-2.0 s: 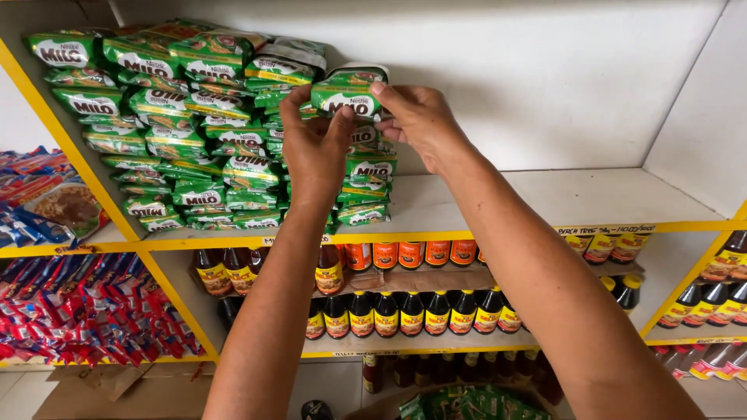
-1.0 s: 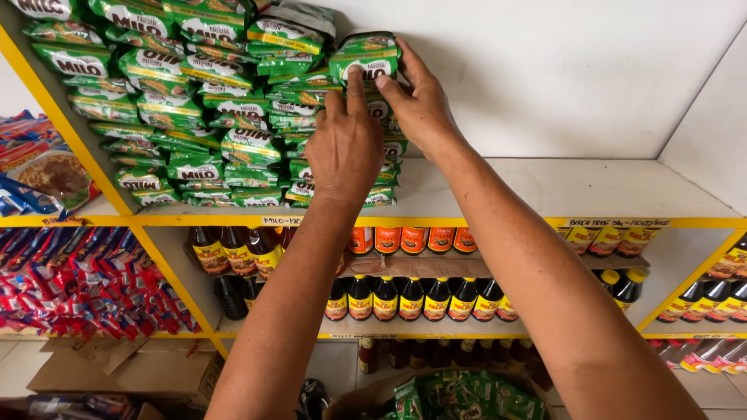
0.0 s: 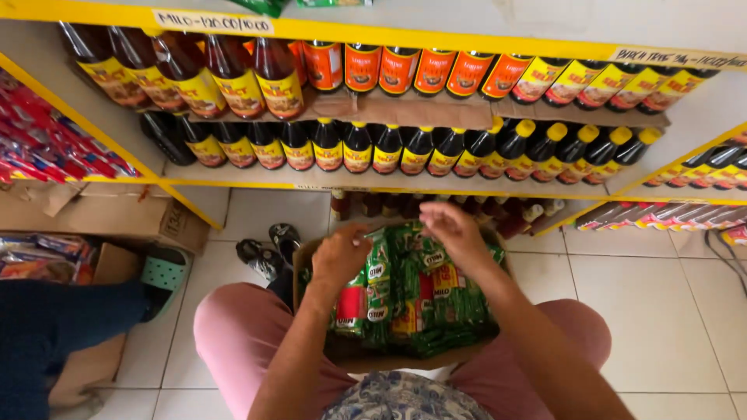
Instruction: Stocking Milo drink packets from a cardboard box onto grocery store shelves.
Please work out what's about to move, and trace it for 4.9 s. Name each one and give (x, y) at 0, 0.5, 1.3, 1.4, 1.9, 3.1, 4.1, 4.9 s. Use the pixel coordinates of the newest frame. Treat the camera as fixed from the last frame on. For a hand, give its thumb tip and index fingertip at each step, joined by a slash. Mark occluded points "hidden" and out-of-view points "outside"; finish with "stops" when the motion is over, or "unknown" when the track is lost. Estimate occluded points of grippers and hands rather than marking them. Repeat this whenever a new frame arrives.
Milo bundle with promo band: (405, 313) (405, 313) (407, 307) (407, 309) (418, 308) (411, 314) (416, 299) (451, 230)
left hand: (369, 241)/(365, 229) (395, 332)/(388, 338) (403, 358)/(393, 338) (405, 357)/(396, 338) (416, 352)/(409, 338) (395, 280)/(393, 276) (401, 275)/(391, 266) (402, 294)/(390, 259)
right hand: (430, 219)/(423, 208) (397, 329)/(393, 325) (400, 333)/(414, 319) (400, 333)/(417, 318) (418, 317)/(421, 315) (412, 324)/(410, 308) (417, 294)/(415, 287) (429, 300)/(450, 237)

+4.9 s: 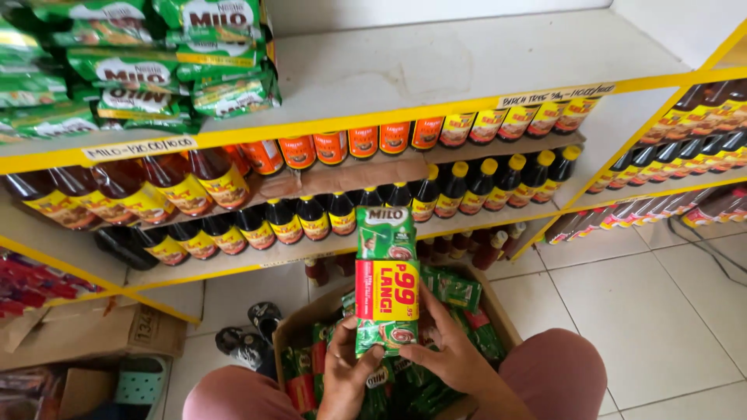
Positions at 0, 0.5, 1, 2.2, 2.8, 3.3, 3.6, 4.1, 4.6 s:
Milo bundle with promo band: (386, 282) (354, 126) (325, 68) (311, 47) hidden hidden hidden hidden (321, 115)
left hand: (380, 348)/(365, 316) (353, 179)/(350, 170) (347, 137)/(300, 100) (336, 137)/(319, 94) (348, 232)/(338, 202) (382, 381)/(352, 358) (366, 396)/(328, 391) (374, 393)/(332, 377) (369, 375)/(337, 371)
right hand: (403, 349)/(415, 283) (391, 167)/(397, 119) (350, 95)/(357, 54) (333, 88)/(334, 41) (359, 175)/(363, 137) (378, 341)/(377, 325) (370, 402)/(364, 391) (377, 400)/(370, 392) (382, 389)/(376, 380)

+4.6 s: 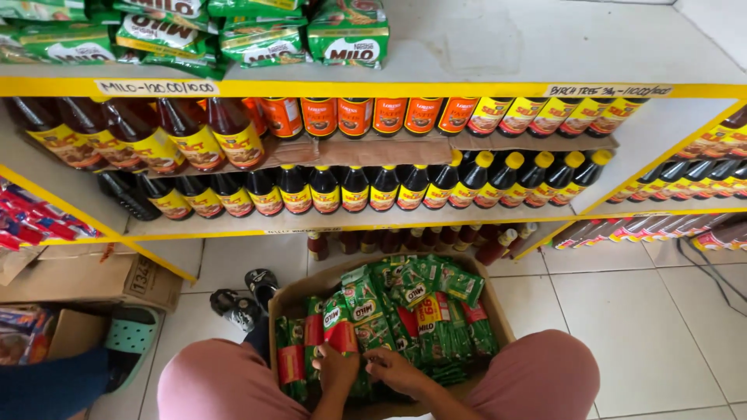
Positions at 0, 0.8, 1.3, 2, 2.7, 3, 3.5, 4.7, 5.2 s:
Milo bundle with promo band: (340, 331) (369, 326) (396, 315) (400, 316) (398, 316) (401, 319) (391, 319) (410, 198) (379, 42)
left hand: (356, 352)/(323, 343) (354, 355)/(367, 351) (377, 351)/(372, 345) (389, 362)/(381, 352) (392, 364)/(381, 349) (392, 361)/(382, 347) (387, 345)/(383, 329) (403, 264)/(367, 214) (380, 140)/(343, 85)
right hand: (367, 367)/(362, 357) (387, 328)/(365, 341) (401, 320)/(384, 323) (412, 312)/(393, 314) (416, 309)/(396, 312) (413, 312)/(403, 315) (413, 312)/(399, 309) (441, 239)/(433, 193) (428, 106)/(407, 86)

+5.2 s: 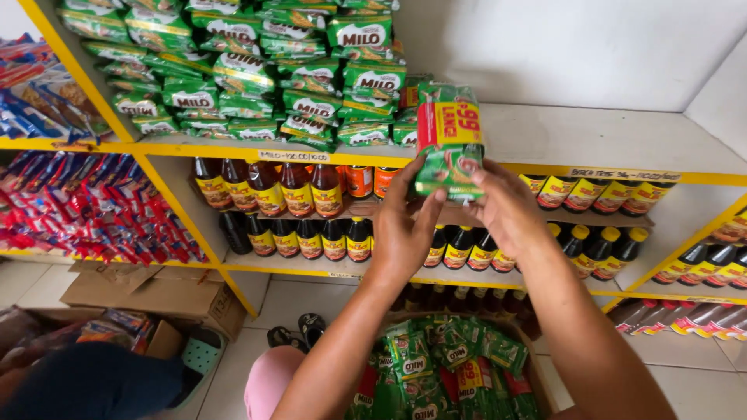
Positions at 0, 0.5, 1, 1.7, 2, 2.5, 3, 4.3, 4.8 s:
Milo bundle with promo band: (449, 138) (444, 118) (435, 99) (435, 88) (432, 85) (428, 80) (428, 76) hidden hidden
left hand: (443, 195)/(420, 159) (424, 166)/(420, 130) (416, 138)/(414, 113) (414, 115)/(412, 93) (415, 120)/(413, 99) (414, 137)/(418, 99) (414, 141)/(416, 106) outside (371, 418)/(349, 398)
right hand: (478, 175)/(463, 161) (479, 135)/(464, 134) (452, 137)/(461, 110) (452, 110)/(464, 86) (448, 110)/(461, 90) (442, 110)/(454, 88) (442, 116)/(455, 86) unknown

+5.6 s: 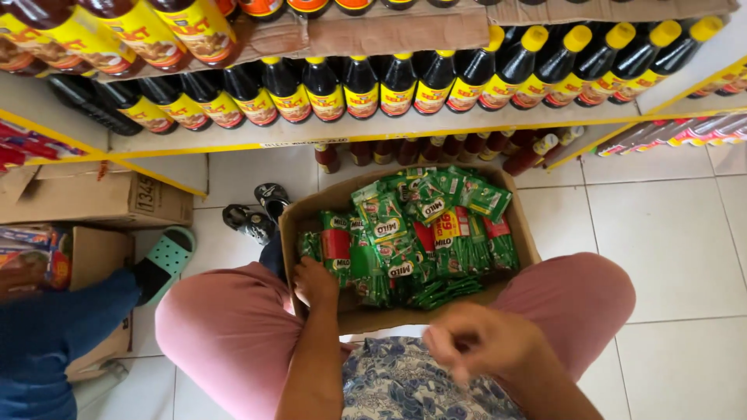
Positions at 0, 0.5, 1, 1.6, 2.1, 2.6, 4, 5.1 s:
Milo bundle with red band: (309, 259) (351, 241) (390, 239) (398, 230) (398, 197) (400, 104) hidden hidden
left hand: (323, 268)/(307, 264) (338, 240)/(325, 228) (385, 247)/(374, 227) (393, 241)/(387, 221) (385, 230)/(377, 203) (386, 224)/(347, 152) unknown
right hand: (463, 383)/(466, 368) (397, 271)/(395, 256) (401, 278)/(403, 246) (410, 272)/(414, 231) (418, 246)/(419, 197) (426, 199)/(428, 115) unknown

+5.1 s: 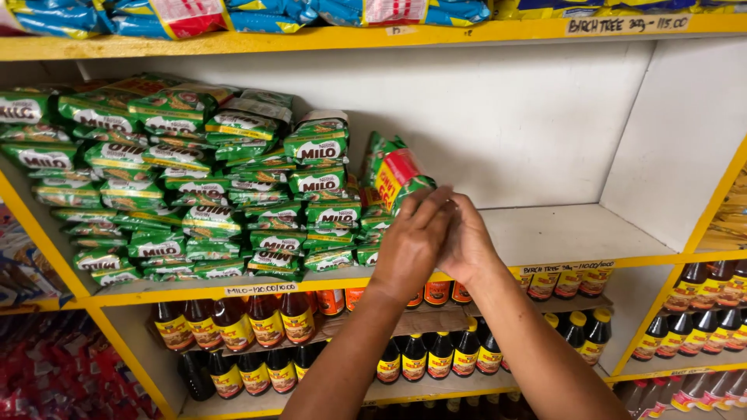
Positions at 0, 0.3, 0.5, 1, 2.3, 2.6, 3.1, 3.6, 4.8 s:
Milo bundle with red band: (398, 176) (411, 179) (406, 169) (449, 189) (382, 166) (378, 168) (378, 187) hidden hidden
left hand: (437, 230)/(448, 204) (435, 240)/(432, 195) (420, 233)/(428, 192) (383, 234)/(397, 171) (382, 201)/(385, 180) (382, 211)/(378, 183) (382, 320)/(380, 301) outside outside
right hand: (451, 191)/(423, 194) (462, 195)/(423, 190) (456, 190)/(414, 183) (523, 158)/(475, 180) (405, 198)/(410, 168) (402, 202)/(408, 171) (434, 280)/(438, 249) outside outside

